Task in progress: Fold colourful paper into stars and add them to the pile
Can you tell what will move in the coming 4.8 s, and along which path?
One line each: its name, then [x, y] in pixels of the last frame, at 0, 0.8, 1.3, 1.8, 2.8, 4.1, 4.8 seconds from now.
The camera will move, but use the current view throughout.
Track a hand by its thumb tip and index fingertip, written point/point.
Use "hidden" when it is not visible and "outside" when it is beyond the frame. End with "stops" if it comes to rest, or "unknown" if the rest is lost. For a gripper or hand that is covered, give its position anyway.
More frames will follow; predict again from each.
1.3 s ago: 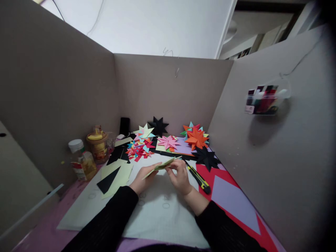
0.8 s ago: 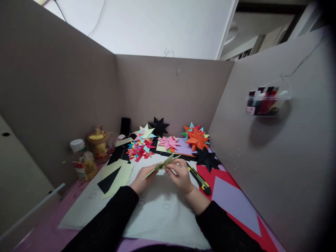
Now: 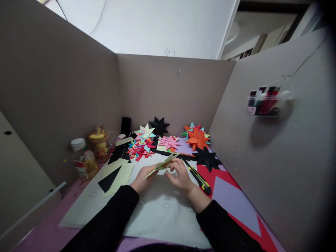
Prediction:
right hand: [167, 172]/[171, 172] [167, 170]/[168, 168] [169, 166]/[172, 167] [167, 168]/[166, 169] [165, 172]/[163, 170] [167, 170]/[167, 169] [168, 169]/[165, 169]

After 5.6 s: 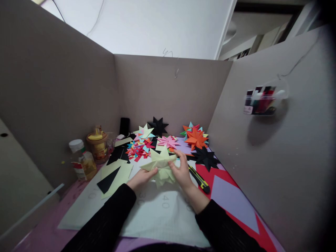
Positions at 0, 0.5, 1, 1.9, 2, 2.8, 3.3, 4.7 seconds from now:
large pale green paper star: [161, 165] [156, 159] [163, 159] [162, 165] [161, 165] [161, 165] [160, 164] [161, 167]
left hand: [158, 168]/[161, 165] [151, 160]/[154, 159] [152, 161]/[158, 157] [157, 169]/[161, 167] [157, 169]/[161, 167] [155, 169]/[159, 163] [153, 170]/[158, 162] [157, 172]/[162, 171]
right hand: [171, 161]/[173, 153] [165, 164]/[162, 161] [167, 162]/[166, 158] [169, 170]/[167, 169] [168, 170]/[166, 170] [168, 168]/[165, 166] [166, 168]/[163, 167] [166, 168]/[162, 168]

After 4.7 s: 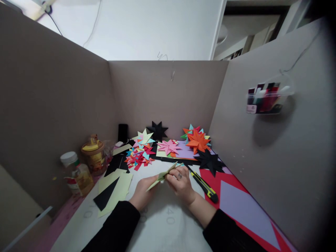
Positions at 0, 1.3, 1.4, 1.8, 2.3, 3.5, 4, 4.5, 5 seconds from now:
large pale green paper star: [163, 176] [158, 166] [158, 167] [160, 168] [162, 175] [162, 173] [162, 174] stops
left hand: [158, 182]/[164, 181] [156, 172]/[160, 171] [156, 173]/[161, 171] [157, 179]/[159, 172] [159, 180]/[162, 180] [155, 182]/[159, 172] [155, 181]/[159, 172] [154, 181]/[161, 174] [155, 181]/[162, 174]
right hand: [168, 178]/[164, 178] [165, 174]/[161, 170] [166, 173]/[163, 170] [168, 173]/[164, 170] [173, 178]/[171, 175] [170, 179]/[166, 180] [170, 175]/[169, 175] [169, 177]/[167, 174] [169, 177]/[166, 176]

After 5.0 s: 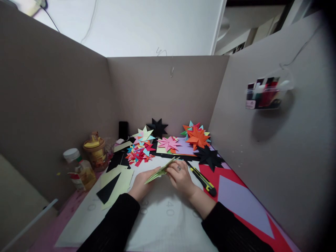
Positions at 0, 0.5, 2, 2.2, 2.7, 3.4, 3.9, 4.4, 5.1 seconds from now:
large pale green paper star: [161, 172] [161, 172] [161, 162] [160, 167] [163, 168] [162, 168] stops
left hand: [155, 176]/[162, 169] [157, 177]/[163, 170] [149, 165]/[152, 160] [155, 172]/[157, 173] [158, 173]/[161, 171] [157, 173]/[160, 171] [157, 174]/[161, 171] [156, 174]/[162, 168] [156, 177]/[163, 169]
right hand: [168, 172]/[165, 171] [168, 173]/[165, 172] [172, 167]/[171, 167] [170, 170]/[170, 168] [172, 173]/[170, 172] [171, 176]/[169, 177] [171, 177]/[168, 177] [169, 175]/[166, 173] [170, 172]/[167, 169]

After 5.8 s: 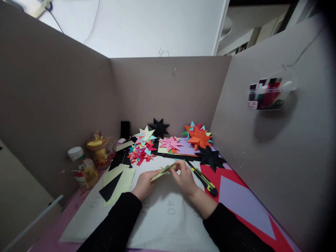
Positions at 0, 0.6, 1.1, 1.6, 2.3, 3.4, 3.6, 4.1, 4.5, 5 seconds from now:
large pale green paper star: [164, 171] [163, 172] [161, 171] [162, 171] [162, 171] [164, 170] [165, 169] [159, 163] [163, 166] [165, 170]
left hand: [157, 177]/[165, 170] [155, 179]/[165, 171] [153, 177]/[163, 168] [152, 177]/[163, 168] [155, 177]/[165, 169] [160, 177]/[167, 171] [160, 175]/[166, 172] [154, 165]/[158, 166] [159, 170]/[160, 169] [161, 174]/[162, 178]
right hand: [172, 169]/[174, 165] [171, 170]/[171, 169] [169, 173]/[165, 172] [170, 174]/[165, 173] [170, 174]/[165, 173] [170, 171]/[168, 172] [171, 169]/[170, 170] [174, 163]/[175, 154] [174, 164]/[180, 152] [171, 169]/[171, 167]

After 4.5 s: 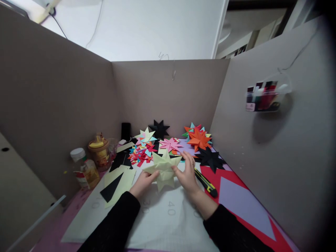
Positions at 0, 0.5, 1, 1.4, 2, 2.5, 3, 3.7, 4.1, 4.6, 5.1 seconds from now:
large pale green paper star: [163, 167] [165, 171] [164, 167] [156, 162] [161, 173] [161, 175] [161, 177] [160, 165] [159, 163] [161, 168] [161, 169]
left hand: [159, 171]/[161, 170] [161, 175]/[162, 179] [157, 169]/[158, 168] [151, 163]/[153, 164] [155, 170]/[156, 167] [154, 170]/[154, 167] [152, 168]/[146, 156] [154, 168]/[158, 165] [151, 165]/[153, 166] [157, 170]/[158, 165] [157, 170]/[156, 163]
right hand: [174, 165]/[180, 153] [171, 170]/[171, 168] [172, 166]/[179, 152] [173, 164]/[173, 157] [168, 176]/[163, 173] [169, 177]/[164, 178] [168, 178]/[164, 181] [173, 174]/[163, 165] [181, 159]/[175, 156] [169, 170]/[166, 171] [166, 173]/[163, 168]

